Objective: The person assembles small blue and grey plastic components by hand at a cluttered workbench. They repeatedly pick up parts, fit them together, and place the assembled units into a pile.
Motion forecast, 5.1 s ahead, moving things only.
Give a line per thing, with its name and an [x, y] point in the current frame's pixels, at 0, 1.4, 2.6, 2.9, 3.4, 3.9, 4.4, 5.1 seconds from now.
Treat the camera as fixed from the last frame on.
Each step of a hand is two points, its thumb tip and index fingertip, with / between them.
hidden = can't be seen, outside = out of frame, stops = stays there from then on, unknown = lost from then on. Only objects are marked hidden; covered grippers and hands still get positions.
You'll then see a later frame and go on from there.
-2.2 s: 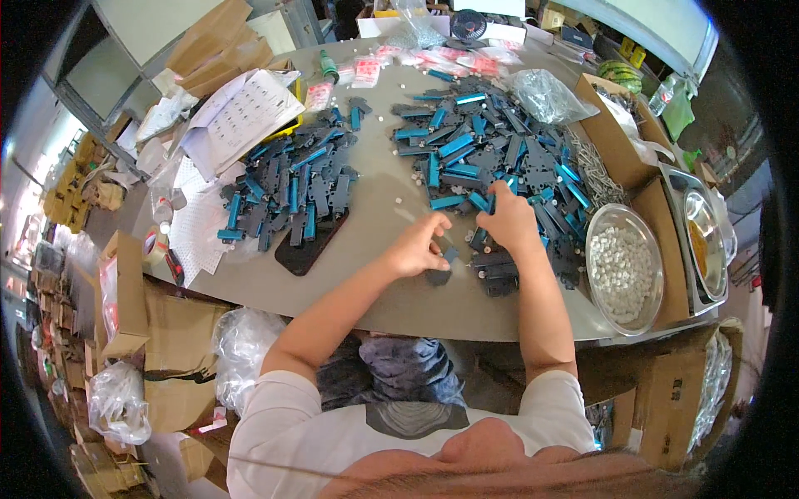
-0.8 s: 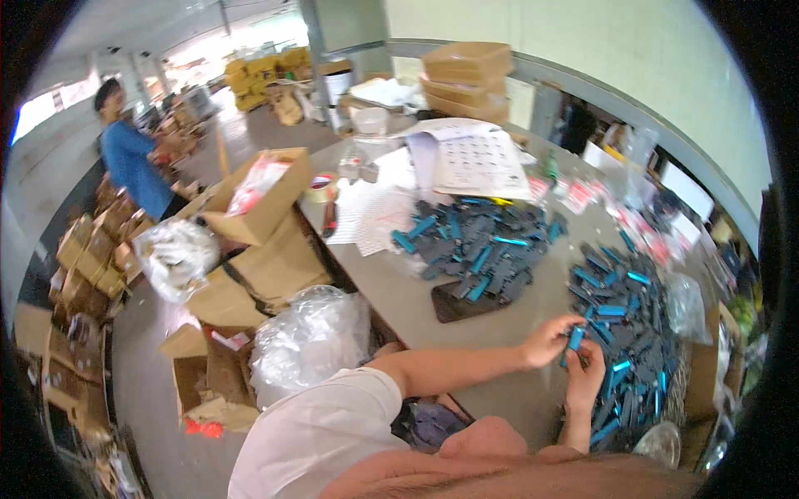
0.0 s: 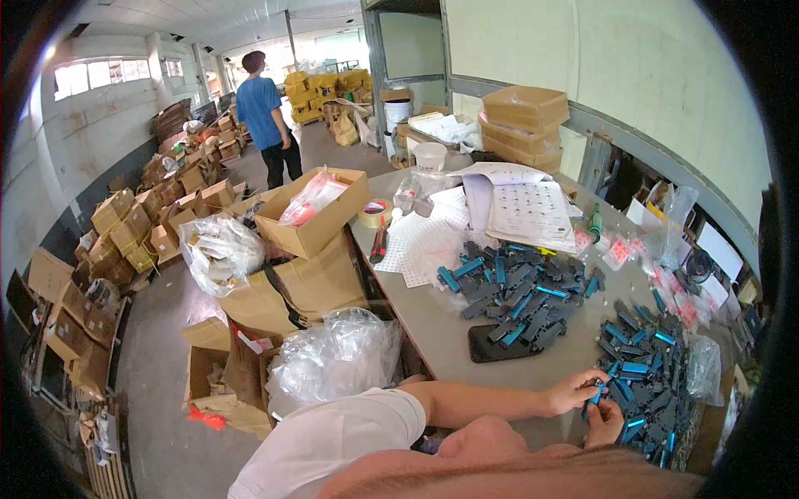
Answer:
blue and grey plastic component: [597, 393] [587, 299] [631, 318] stops
blue and grey plastic component: hidden hidden [631, 443] [644, 406] [609, 403] [609, 395] [612, 390] [598, 284]
small grey plastic cover: hidden hidden [585, 454] [601, 409] [592, 396] hidden hidden hidden
left hand: [596, 391]/[605, 382] [587, 321]/[583, 282] [569, 457]/[581, 458] [594, 405]/[598, 402] [592, 404]/[605, 392] [597, 390]/[602, 386] [601, 372]/[602, 375] [579, 309]/[586, 302]
right hand: [590, 409]/[594, 403] [585, 465]/[605, 452] [624, 449]/[631, 443] [631, 413]/[637, 404] [599, 411]/[607, 407] [599, 409]/[602, 415] [602, 407]/[596, 420] [609, 411]/[608, 427]

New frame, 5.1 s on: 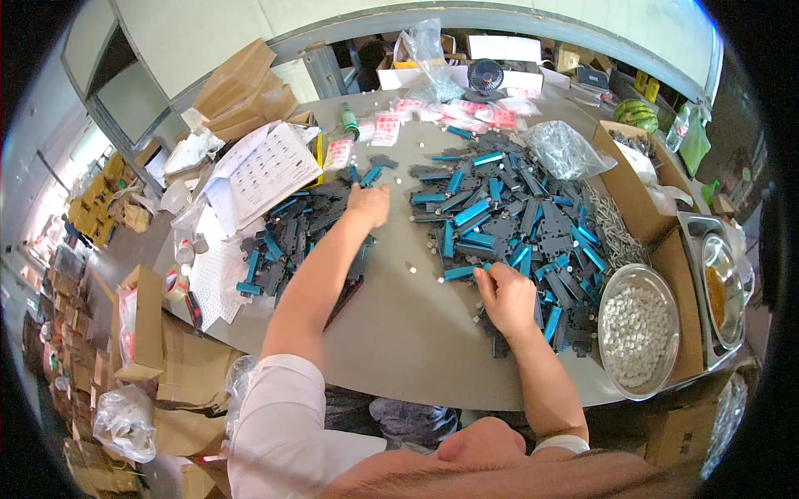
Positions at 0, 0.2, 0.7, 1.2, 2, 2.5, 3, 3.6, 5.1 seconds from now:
blue and grey plastic component: [427, 197] [427, 197] [420, 201] [465, 287] [453, 288] [457, 282] [443, 270] hidden hidden
left hand: [379, 206]/[383, 194] [404, 199]/[413, 185] [412, 212]/[409, 197] [470, 297]/[466, 271] [450, 290]/[458, 257] [455, 280]/[457, 264] [435, 259]/[439, 248] [379, 233]/[378, 237] [431, 262]/[433, 256]
right hand: [477, 273]/[493, 284] [473, 276]/[490, 287] [470, 277]/[485, 287] [474, 271]/[474, 268] [461, 289]/[467, 271] [462, 285]/[474, 272] [454, 289]/[466, 290] [461, 284]/[471, 282] [462, 285]/[469, 283]

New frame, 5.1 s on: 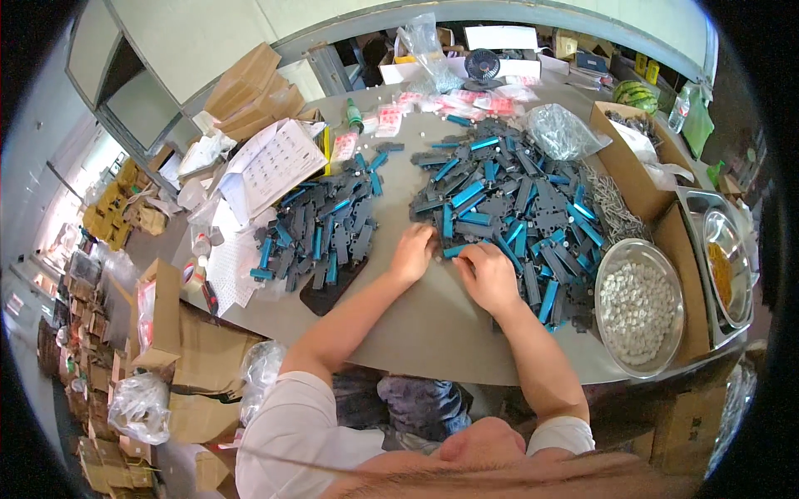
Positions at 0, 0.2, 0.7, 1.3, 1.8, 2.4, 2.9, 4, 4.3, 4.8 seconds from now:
handful of small white rollers: hidden hidden hidden [492, 253] [501, 249] [498, 251] [647, 295] hidden hidden hidden
left hand: [434, 243]/[435, 237] [441, 264]/[439, 253] [438, 264]/[434, 257] [478, 240]/[477, 231] [468, 288]/[468, 272] [444, 305]/[450, 293] [585, 290]/[594, 276] [399, 418]/[441, 441] [358, 388]/[373, 389] [435, 350]/[439, 335]
right hand: [461, 262]/[467, 259] [461, 261]/[468, 260] [459, 262]/[464, 260] [512, 227]/[490, 232] [512, 224]/[502, 234] [501, 228]/[493, 237] [650, 283]/[653, 276] [321, 479]/[327, 481] [471, 385]/[475, 383] [552, 348]/[554, 347]

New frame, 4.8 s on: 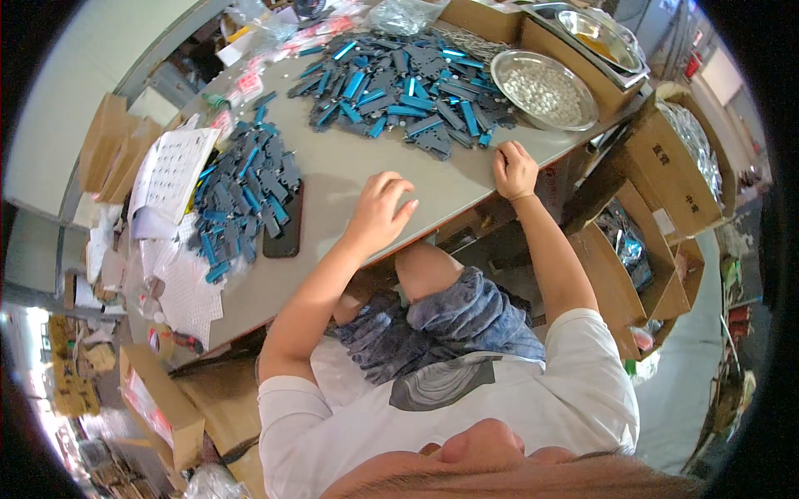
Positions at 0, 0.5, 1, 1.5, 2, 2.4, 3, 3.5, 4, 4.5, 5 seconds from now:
watermelon slices in clear plastic bag: hidden hidden hidden [603, 31] [603, 31] [600, 29] [591, 50] [583, 55] [583, 50] [585, 45] [589, 42]
left hand: [413, 203]/[407, 189] [445, 204]/[438, 178] [440, 207]/[433, 182] [435, 228]/[435, 209] [484, 128]/[478, 112] [543, 28]/[539, 16] [576, 17]/[577, 6] [533, 10]/[526, 0] [538, 4]/outside [531, 3]/outside [517, 4]/outside
right hand: [500, 152]/[501, 151] [503, 154]/[503, 152] [500, 164]/[501, 165] [613, 98]/[615, 94] [647, 66]/[646, 69] [605, 32]/[609, 40] [614, 51]/[613, 52] [605, 63]/[604, 62] [608, 54]/[601, 49] [580, 30]/[577, 32] [569, 29]/[567, 33]

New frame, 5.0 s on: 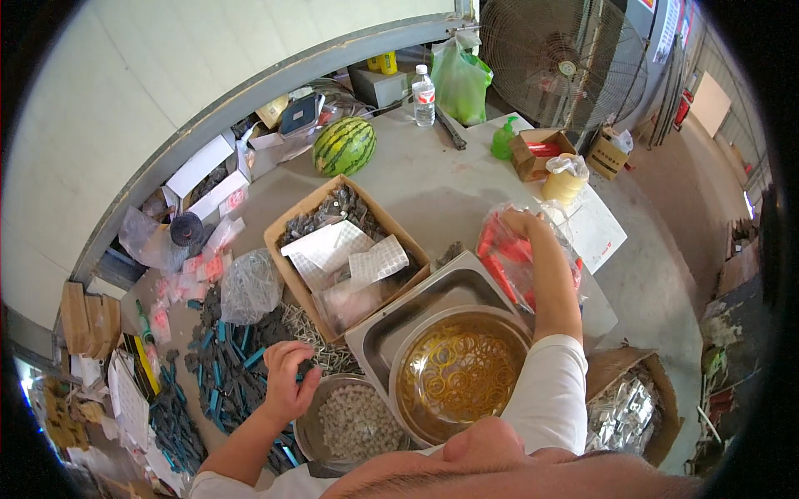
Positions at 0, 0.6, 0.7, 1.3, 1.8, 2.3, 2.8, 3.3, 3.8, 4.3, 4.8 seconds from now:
watermelon slices in clear plastic bag: [522, 257] [520, 253] [520, 254] [520, 251] [527, 256] [524, 257] [517, 257] [529, 262] [533, 268] [536, 265] [519, 250]
left hand: [318, 370]/[310, 354] [319, 370]/[312, 355] [320, 370]/[312, 355] [327, 369]/[319, 354] [321, 365]/[315, 351] [364, 346]/[359, 329] [346, 343]/[341, 325] [484, 239]/[477, 229] [498, 252]/[484, 255] [470, 267]/[485, 265] [483, 211]/[484, 214]
right hand: [502, 223]/[503, 218] [541, 216]/[546, 216] [543, 218]/[550, 217] [530, 225]/[537, 221] [569, 244]/[568, 236] [532, 218]/[537, 198] [551, 251]/[566, 233] [571, 263]/[568, 264] [570, 270]/[569, 274] [569, 257]/[561, 261] [539, 271]/[529, 274]

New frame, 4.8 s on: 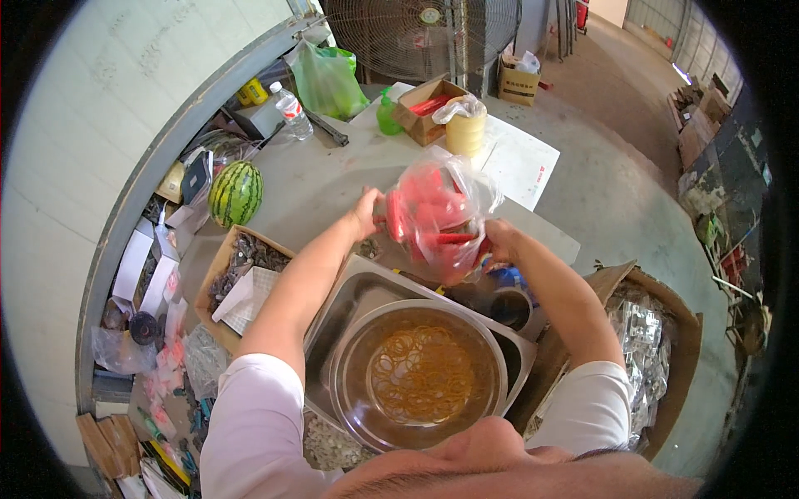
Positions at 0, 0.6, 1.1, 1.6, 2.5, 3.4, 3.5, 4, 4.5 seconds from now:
watermelon slices in clear plastic bag: [437, 218] [437, 222] [432, 215] [435, 212] [439, 214] [449, 231] [433, 218] stops
left hand: [381, 196]/[388, 198] [467, 226]/[471, 218] [490, 242]/[486, 235] [483, 237]/[488, 231] [489, 232]/[489, 230] [446, 189]/[453, 174] [371, 215]/[374, 189] [189, 448]/[196, 458] [218, 497]/[201, 464]
right hand: [471, 229]/[464, 237] [502, 224]/[511, 209] [480, 240]/[486, 238] [480, 244]/[489, 235] [498, 240]/[498, 238] [499, 222]/[501, 205] [518, 203]/[521, 184] [480, 156]/[493, 175] [209, 460]/[215, 438]

